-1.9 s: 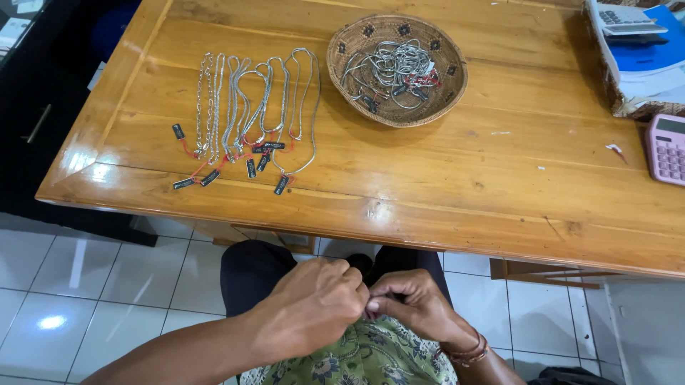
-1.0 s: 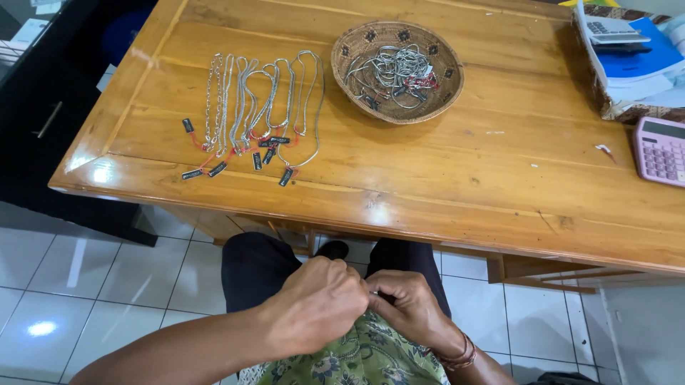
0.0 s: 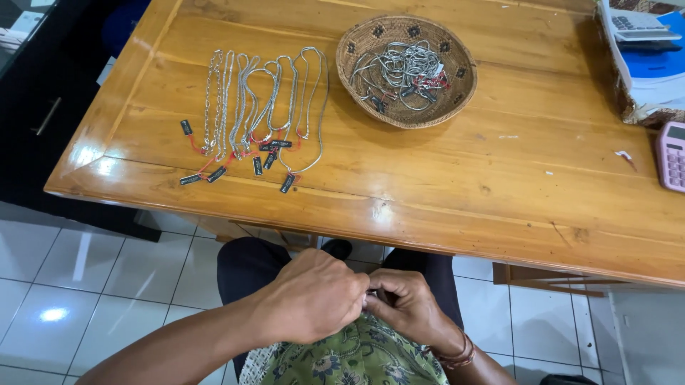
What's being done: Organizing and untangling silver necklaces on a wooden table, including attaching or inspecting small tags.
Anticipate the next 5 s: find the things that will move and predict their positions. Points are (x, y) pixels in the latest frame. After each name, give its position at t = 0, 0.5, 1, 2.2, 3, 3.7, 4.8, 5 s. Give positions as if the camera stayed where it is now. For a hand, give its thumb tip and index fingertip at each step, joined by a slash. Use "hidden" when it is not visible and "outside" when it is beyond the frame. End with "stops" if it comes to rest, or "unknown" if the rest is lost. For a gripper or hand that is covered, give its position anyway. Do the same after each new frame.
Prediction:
thin silver necklace with red-string tag: (369, 293) (357, 285) hidden hidden hidden (361, 303) (360, 181) (365, 180)
small maroon polishing cloth: hidden hidden (367, 315) (366, 325) (368, 317) (369, 311) (369, 230) (370, 231)
left hand: (361, 295)/(341, 300) (343, 283)/(327, 297) (361, 304)/(344, 306) (368, 315)/(357, 305) (363, 302)/(345, 306) (369, 292)/(344, 303) (376, 191)/(372, 205) (387, 197)/(387, 198)
right hand: (357, 301)/(353, 291) (364, 289)/(358, 279) (365, 303)/(360, 316) (364, 316)/(356, 317) (357, 304)/(355, 303) (372, 306)/(366, 301) (370, 223)/(368, 222) (369, 221)/(365, 219)

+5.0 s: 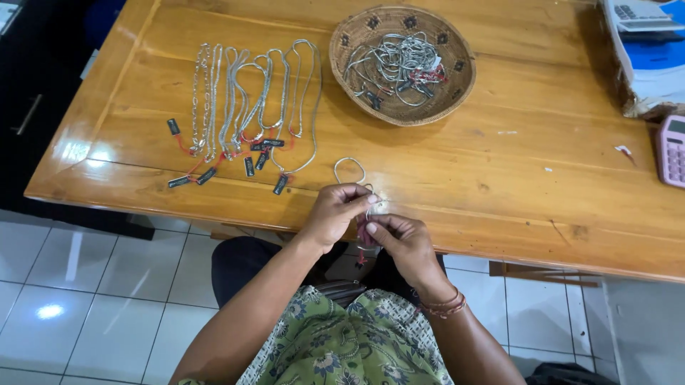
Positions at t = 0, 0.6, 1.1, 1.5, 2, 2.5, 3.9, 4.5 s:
thin silver necklace with red-string tag: (359, 182) (365, 186) (353, 186) (385, 191) (389, 210) (375, 203) (378, 186) (376, 210)
small maroon polishing cloth: (365, 234) (366, 235) (383, 218) (397, 221) (389, 225) (397, 215) (393, 217) (392, 202)
left hand: (381, 200)/(382, 201) (376, 192)/(373, 200) (385, 191)/(390, 214) (374, 162)/(382, 167) (395, 173)/(404, 186) (369, 173)/(381, 175) (361, 144)/(379, 159) (373, 169)/(358, 146)
right hand: (364, 224)/(360, 221) (362, 230)/(360, 233) (381, 212)/(376, 215) (393, 214)/(390, 219) (391, 215)/(386, 221) (398, 204)/(393, 212) (388, 203)/(385, 214) (393, 192)/(388, 199)

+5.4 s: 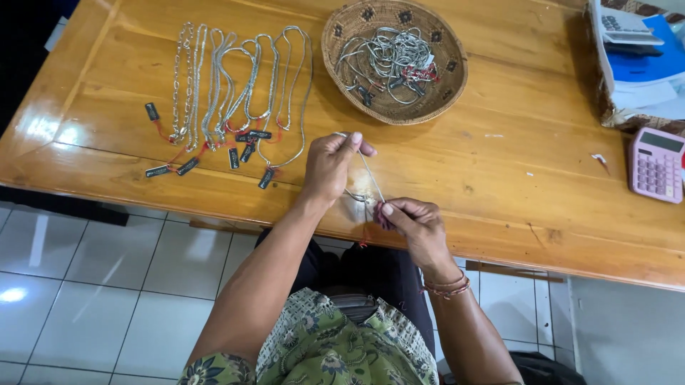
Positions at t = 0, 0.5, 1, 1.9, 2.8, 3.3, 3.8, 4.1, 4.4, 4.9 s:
thin silver necklace with red-string tag: (366, 182) (364, 191) (372, 210) (366, 196) (363, 199) (365, 199) (362, 203) (367, 205) (361, 206) (365, 215)
small maroon polishing cloth: (382, 215) (392, 201) (394, 216) (385, 196) (389, 194) (382, 202) (388, 199) (394, 199) (382, 202) (386, 205)
left hand: (361, 132)/(374, 147) (401, 172)/(407, 185) (395, 163)/(398, 179) (377, 215)/(383, 212) (378, 225)/(384, 222) (377, 233)/(383, 225) (371, 242)/(377, 226) (362, 233)/(366, 222) (369, 232)/(375, 239) (361, 233)/(366, 244)
right hand: (379, 205)/(374, 212) (387, 188)/(382, 194) (397, 204)/(392, 209) (391, 197)/(385, 196) (396, 191)/(390, 195) (390, 200)/(383, 210) (398, 196)/(390, 201) (404, 193)/(392, 199) (389, 199)/(379, 206) (393, 202)/(384, 205)

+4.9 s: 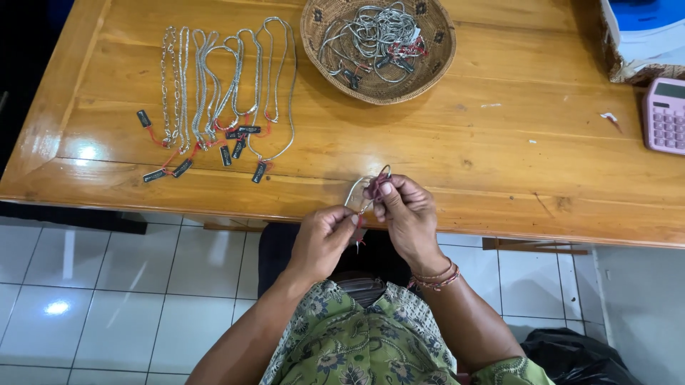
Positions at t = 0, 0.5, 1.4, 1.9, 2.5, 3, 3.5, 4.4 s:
thin silver necklace with red-string tag: (359, 199) (360, 203) (363, 200) (360, 200) (363, 200) (361, 196) (364, 212) (359, 208)
small maroon polishing cloth: (378, 186) (370, 186) (384, 213) (390, 196) (391, 202) (379, 214) (366, 216) (368, 233)
left hand: (356, 217)/(362, 227) (361, 224)/(369, 225) (358, 219)/(368, 209) (360, 233)/(370, 229) (359, 222)/(371, 215) (371, 228)/(381, 221) (356, 214)/(375, 217) (360, 214)/(380, 207)
right hand: (385, 183)/(376, 187) (377, 180)/(366, 188) (390, 206)/(377, 210) (397, 195)/(385, 201) (396, 196)/(388, 204) (368, 214)/(375, 211) (369, 222)/(368, 219) (362, 235)/(354, 242)

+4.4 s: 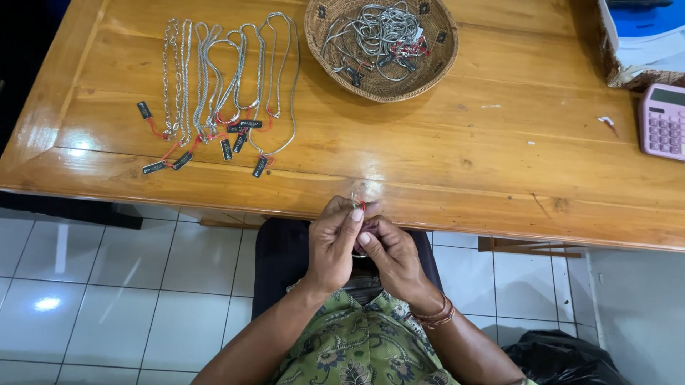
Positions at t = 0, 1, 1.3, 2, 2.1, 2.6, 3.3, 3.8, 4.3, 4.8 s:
left hand: (360, 212)/(380, 205) (360, 211)/(375, 227) (360, 201)/(378, 204) (368, 203)/(376, 219) (371, 209)/(381, 224) (364, 206)/(382, 210) (359, 213)/(380, 200) stops
right hand: (361, 233)/(354, 241) (364, 223)/(353, 235) (368, 224)/(363, 226) (367, 228)/(359, 235) (373, 222)/(362, 232) (358, 228)/(353, 238) (367, 231)/(358, 242) (352, 242)/(350, 242) (365, 231)/(357, 245) (354, 241)/(353, 249)

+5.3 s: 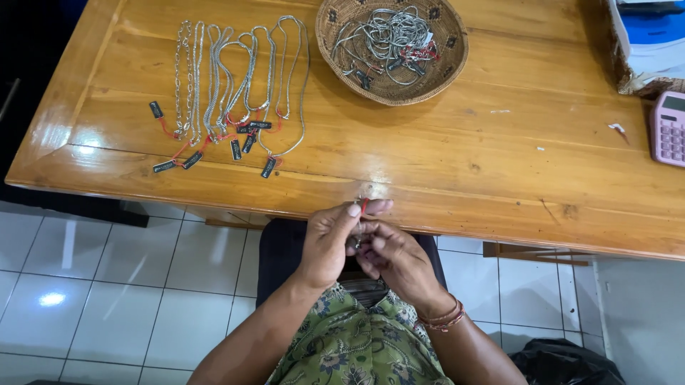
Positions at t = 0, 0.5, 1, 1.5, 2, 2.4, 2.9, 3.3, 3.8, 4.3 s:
right hand: (376, 239)/(355, 231) (366, 245)/(358, 240) (375, 242)/(364, 239) (365, 224)/(355, 238) (357, 237)/(354, 244) (370, 229)/(363, 246) (386, 217)/(355, 239) (357, 236)/(354, 235) (358, 242)/(351, 242) (376, 236)/(363, 242)

